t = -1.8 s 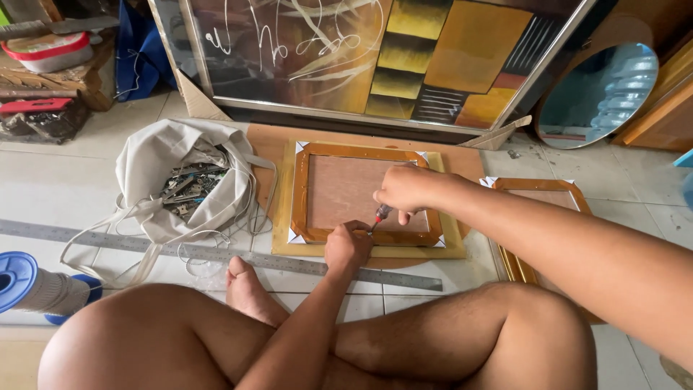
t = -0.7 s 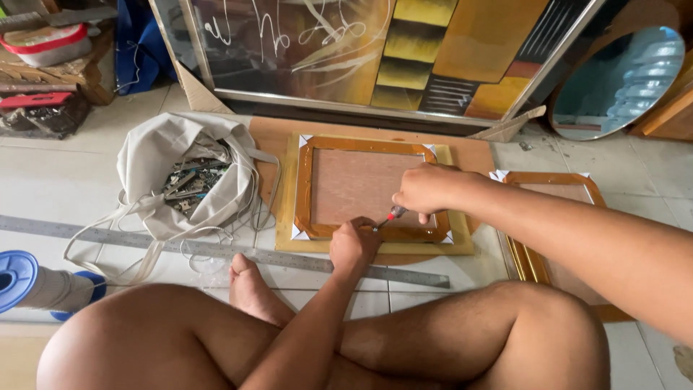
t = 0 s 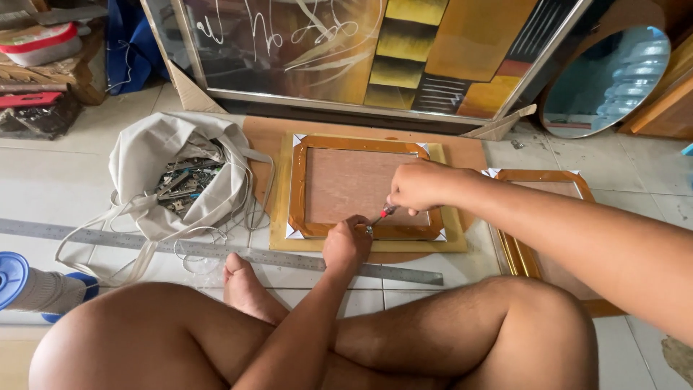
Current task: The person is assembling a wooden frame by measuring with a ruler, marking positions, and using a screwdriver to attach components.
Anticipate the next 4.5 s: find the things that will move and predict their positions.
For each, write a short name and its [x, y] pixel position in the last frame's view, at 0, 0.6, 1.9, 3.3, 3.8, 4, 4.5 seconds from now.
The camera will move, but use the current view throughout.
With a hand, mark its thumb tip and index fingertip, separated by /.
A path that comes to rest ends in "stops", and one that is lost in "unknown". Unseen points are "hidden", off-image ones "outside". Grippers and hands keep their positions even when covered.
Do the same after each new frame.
screwdriver with red collar: [387, 211] [374, 220] stops
right hand: [396, 201]/[399, 209] [391, 202]/[396, 210] [385, 219]/[378, 194] [376, 198]/[375, 205] [391, 213]/[392, 221] [381, 224]/[383, 228] [392, 199]/[386, 212]

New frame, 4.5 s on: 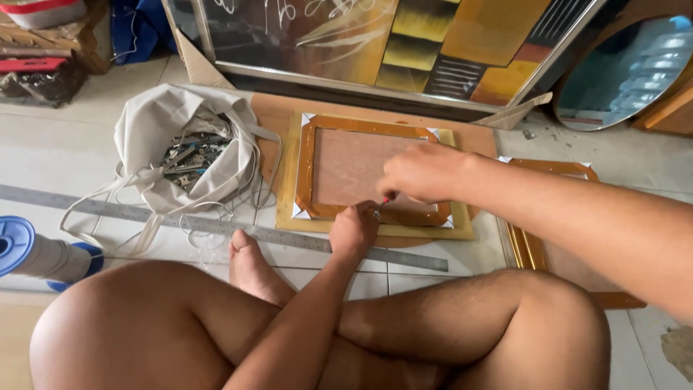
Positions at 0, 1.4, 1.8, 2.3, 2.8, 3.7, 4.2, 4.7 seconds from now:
screwdriver with red collar: [388, 199] [386, 198] [387, 198] [384, 199] [383, 198] [492, 174] [455, 187] [505, 176]
orange wooden picture frame: [371, 172] [371, 172] [371, 172] [371, 172] [371, 172] [371, 172] [354, 154] [342, 167]
left hand: [371, 215]/[379, 210] [376, 217]/[379, 208] [377, 217]/[381, 211] [377, 219]/[380, 208] [375, 217]/[378, 208] [386, 227]/[387, 229] [360, 187]/[335, 193] [302, 189]/[288, 179]
right hand: [404, 183]/[396, 196] [386, 182]/[397, 195] [400, 190]/[403, 202] [383, 183]/[394, 181] [380, 192]/[386, 199] [469, 188]/[471, 183] [424, 200]/[432, 194] [484, 172]/[484, 171]

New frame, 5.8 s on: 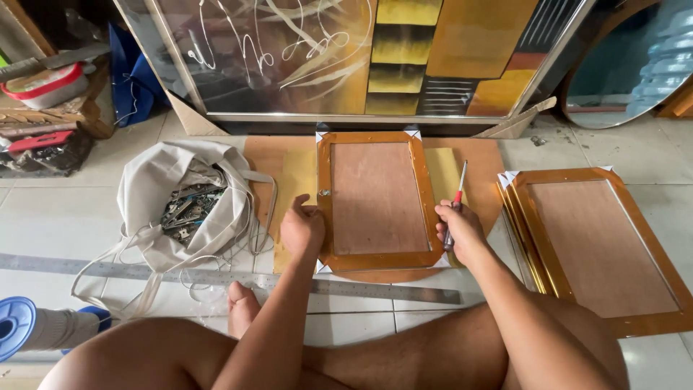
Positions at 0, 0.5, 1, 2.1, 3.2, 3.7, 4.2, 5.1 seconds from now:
screwdriver with red collar: [457, 202] [470, 206] [449, 219] [455, 227] [444, 227] [468, 198] [460, 218] [419, 227]
long steel ruler: [214, 277] [214, 274] [213, 282] [186, 261] [178, 263] [186, 259] stops
left hand: [316, 215]/[310, 198] [377, 314]/[385, 308] [358, 311]/[372, 290] [303, 264]/[302, 246] [311, 249]/[315, 247] stops
right hand: [433, 207]/[441, 203] [445, 219]/[453, 213] [434, 240]/[438, 228] [444, 247]/[450, 242] [443, 246]/[444, 236] [482, 204]/[476, 180] [431, 204]/[448, 206] [385, 236]/[390, 262]

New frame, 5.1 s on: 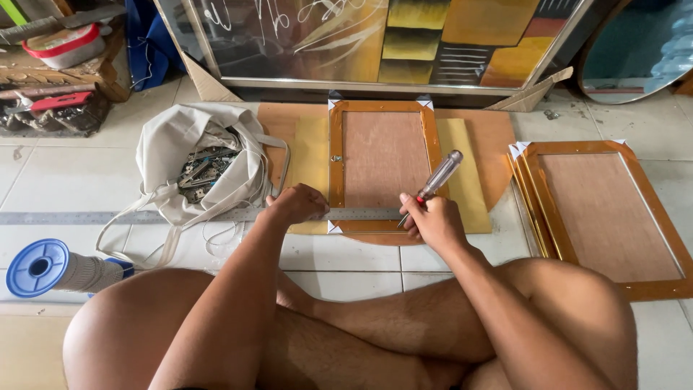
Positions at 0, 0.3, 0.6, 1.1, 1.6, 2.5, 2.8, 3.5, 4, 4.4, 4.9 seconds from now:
screwdriver with red collar: [431, 188] [431, 204] [429, 203] [428, 205] [429, 206] [415, 208] [428, 216] [253, 174] [203, 164] [207, 167] [211, 173]
long steel ruler: [206, 216] [207, 216] [207, 216] [208, 217] [207, 217] [171, 246] [179, 262] [116, 255] stops
left hand: [323, 213]/[327, 213] [323, 213]/[327, 213] [324, 214]/[328, 213] [324, 213]/[327, 213] [327, 213]/[329, 213] [277, 221]/[276, 218] [297, 247]/[288, 236] [184, 180]/[189, 175] [209, 202]/[196, 188] [207, 192]/[198, 185] [201, 200]/[209, 197]
right hand: [398, 197]/[401, 223] [402, 213]/[398, 221] [401, 214]/[397, 220] [401, 216]/[398, 223] [403, 216]/[399, 223] [429, 207]/[418, 178] [430, 199]/[420, 191] [242, 190]/[243, 190] [204, 173]/[206, 179] [208, 191]/[212, 181] [213, 186]/[208, 187]

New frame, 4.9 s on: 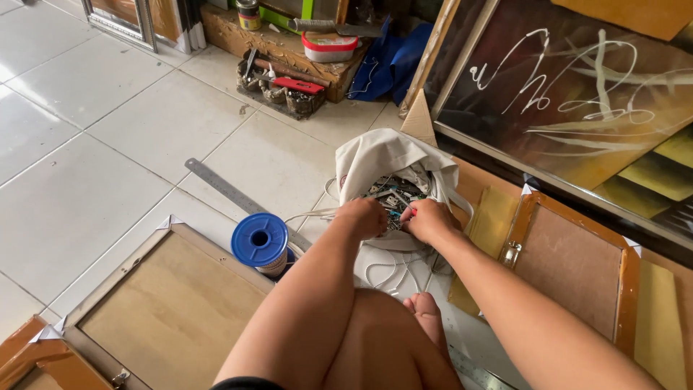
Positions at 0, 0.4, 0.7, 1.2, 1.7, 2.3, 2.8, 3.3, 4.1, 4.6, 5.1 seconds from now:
screwdriver with red collar: [410, 210] [411, 198] [405, 197] [421, 187] [405, 187] [439, 195] [574, 280] [685, 389] [642, 364] [663, 343] [631, 327]
small metal frame hanger: hidden hidden hidden hidden hidden hidden [482, 212] [581, 337] [591, 351] [582, 336] [585, 348]
left hand: [381, 227]/[388, 227] [379, 226]/[388, 214] [379, 227]/[387, 219] [378, 224]/[379, 206] [377, 222]/[373, 202] [375, 215]/[374, 205] [472, 215]/[473, 198] [573, 341]/[576, 326] [582, 354]/[578, 348] [579, 345]/[574, 340] [579, 347]/[578, 345]
right hand: [408, 223]/[400, 221] [400, 213]/[398, 207] [394, 211]/[395, 209] [398, 185]/[401, 189] [403, 196]/[402, 198] [413, 195]/[414, 195] [541, 272]/[535, 268] [643, 376]/[628, 363] [609, 361]/[600, 352] [642, 335]/[632, 324] [628, 342]/[628, 322]

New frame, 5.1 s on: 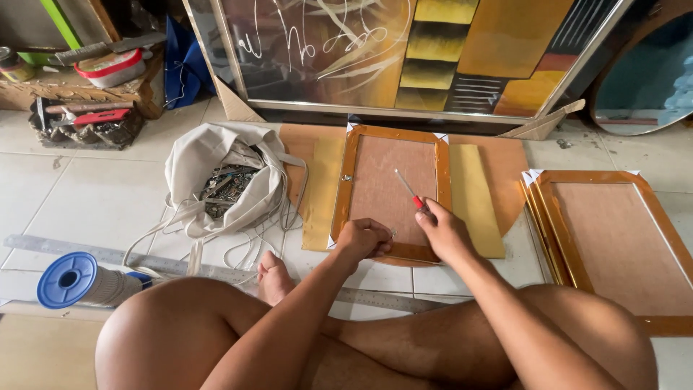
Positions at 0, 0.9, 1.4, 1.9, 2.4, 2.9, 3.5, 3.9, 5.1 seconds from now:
screwdriver with red collar: [419, 204] [425, 223] [422, 223] [407, 224] [405, 226] [403, 225] [402, 223] [401, 224] [399, 232]
left hand: [387, 237]/[389, 235] [386, 238]/[387, 240] [387, 237]/[387, 238] [380, 242]/[387, 246] [380, 242]/[389, 245] [379, 243]/[388, 248] [378, 239]/[388, 246] [378, 238]/[387, 244] [387, 253]/[390, 244]
right hand: [416, 216]/[420, 201] [436, 231]/[427, 219] [434, 230]/[424, 223] [424, 225]/[411, 221] [422, 225]/[409, 222] [419, 223]/[407, 222] [413, 216]/[402, 213] [413, 218]/[401, 214] [399, 210]/[424, 216]

